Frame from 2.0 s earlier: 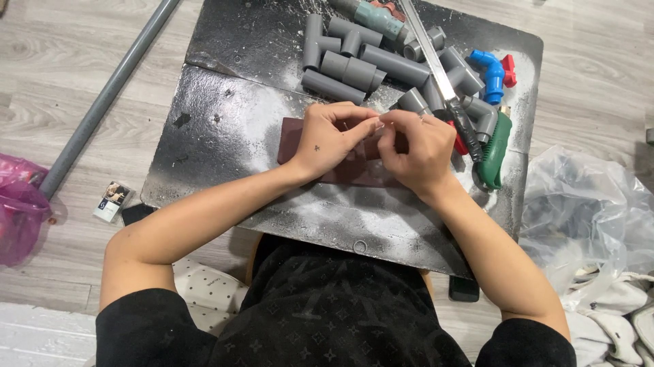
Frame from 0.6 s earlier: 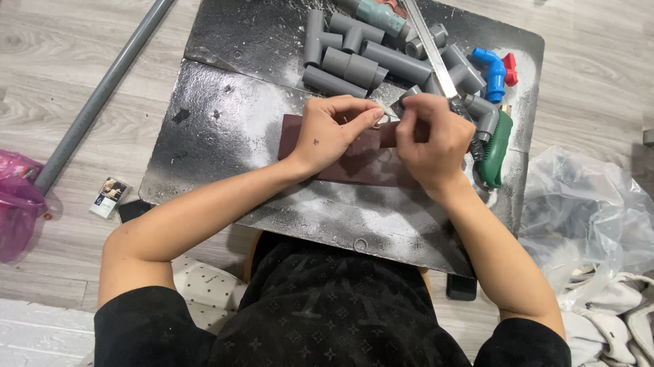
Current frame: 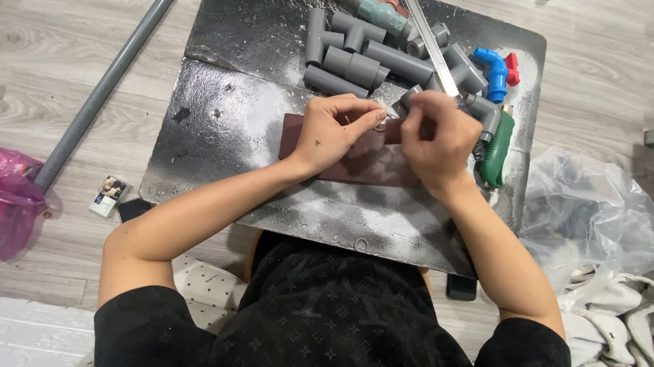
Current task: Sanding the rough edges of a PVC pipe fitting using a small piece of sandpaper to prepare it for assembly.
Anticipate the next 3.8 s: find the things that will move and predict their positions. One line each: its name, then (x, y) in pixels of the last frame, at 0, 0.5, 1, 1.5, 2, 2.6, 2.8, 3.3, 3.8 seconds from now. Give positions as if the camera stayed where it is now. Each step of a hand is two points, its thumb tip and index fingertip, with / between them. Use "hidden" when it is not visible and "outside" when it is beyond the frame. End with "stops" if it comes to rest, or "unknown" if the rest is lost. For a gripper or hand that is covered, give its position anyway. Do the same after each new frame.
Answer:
small brown sandpaper piece: (400, 131) (396, 134) (396, 135) (400, 128) (406, 123) (403, 129) (411, 119) (409, 124) (403, 129)
right hand: (416, 104)/(411, 97) (410, 108)/(405, 101) (412, 111)/(404, 104) (418, 103)/(414, 92) (422, 99)/(420, 83) (418, 105)/(414, 88) (428, 93)/(428, 86) (426, 101)/(423, 82) (418, 104)/(410, 90)

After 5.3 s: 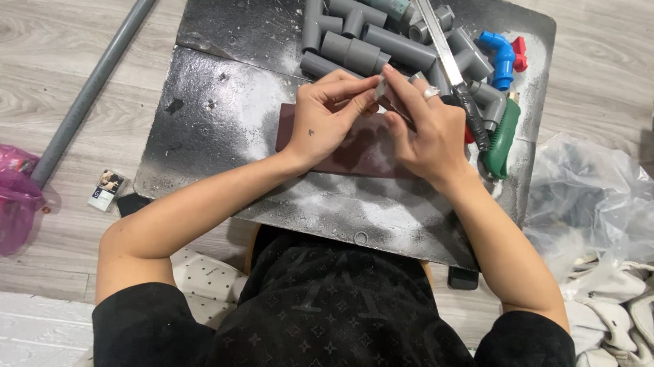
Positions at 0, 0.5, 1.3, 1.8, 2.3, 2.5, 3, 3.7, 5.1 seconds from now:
small gray PVC ring: (380, 93) (383, 95) (384, 97) (383, 98) (381, 105) (387, 104) (374, 122) (381, 116) (383, 116)
small brown sandpaper piece: (396, 103) (403, 96) (405, 93) (408, 96) (397, 107) (402, 105) (386, 120) (394, 115) (396, 114)
left hand: (374, 95)/(377, 77) (378, 94)/(382, 80) (378, 98)/(383, 85) (380, 99)/(382, 85) (378, 101)/(382, 95) (381, 103)/(386, 94) (379, 104)/(387, 100) (379, 105)/(387, 98) (378, 105)/(382, 99)
right hand: (389, 109)/(390, 67) (398, 102)/(399, 63) (398, 98)/(401, 64) (398, 103)/(404, 66) (398, 114)/(382, 83) (406, 107)/(386, 84) (392, 128)/(368, 101) (401, 131)/(384, 95) (403, 127)/(382, 95)

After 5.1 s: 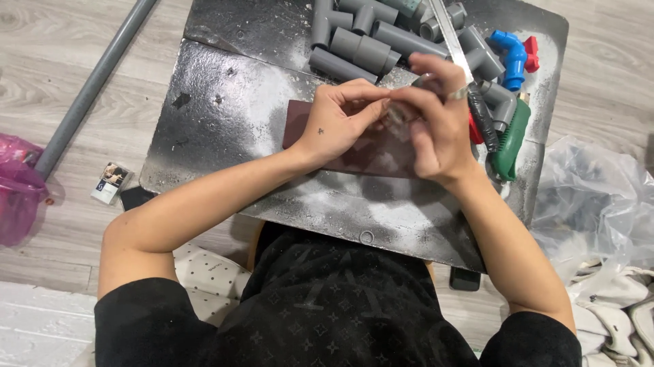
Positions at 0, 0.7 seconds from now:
small brown sandpaper piece: (409, 112) (416, 101)
right hand: (416, 126)/(395, 93) (429, 114)/(408, 84)

